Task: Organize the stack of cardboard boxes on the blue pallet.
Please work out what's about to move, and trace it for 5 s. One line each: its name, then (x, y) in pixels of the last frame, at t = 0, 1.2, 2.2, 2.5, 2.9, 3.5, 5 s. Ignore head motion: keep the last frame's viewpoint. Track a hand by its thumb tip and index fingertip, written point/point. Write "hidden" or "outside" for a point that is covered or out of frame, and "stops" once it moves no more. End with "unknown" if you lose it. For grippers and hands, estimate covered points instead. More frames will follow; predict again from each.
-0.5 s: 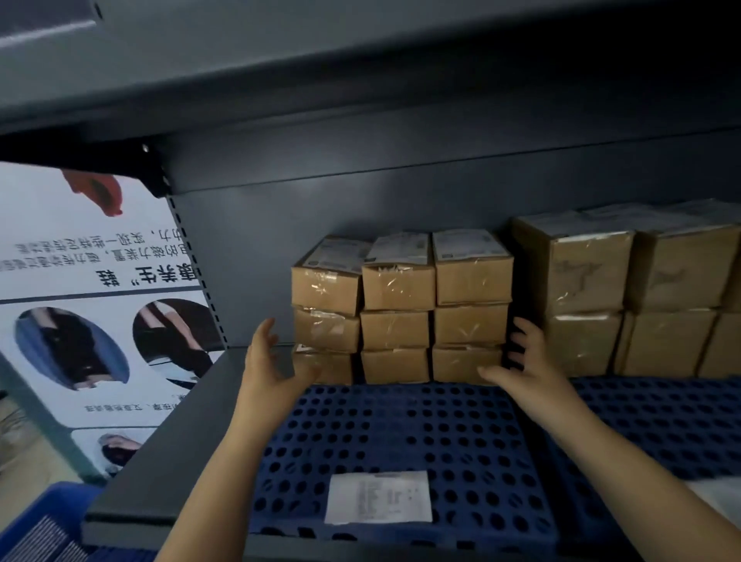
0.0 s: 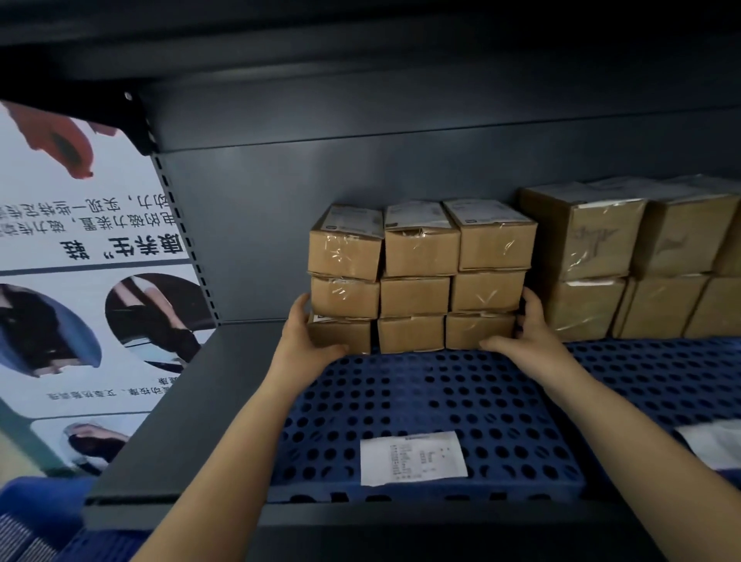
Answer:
stack of six larger cardboard boxes: (660, 264) (660, 264) (660, 264) (660, 264) (660, 264) (664, 262) (685, 262)
left hand: (355, 348)/(313, 290) (325, 259)/(305, 224) (405, 275)/(401, 213) (599, 303)/(595, 235) (604, 300)/(544, 244) (605, 284)/(552, 241) (620, 250)/(575, 203)
right hand: (475, 337)/(515, 280) (484, 278)/(509, 218) (557, 283)/(583, 218) (680, 281)/(707, 225) outside outside outside

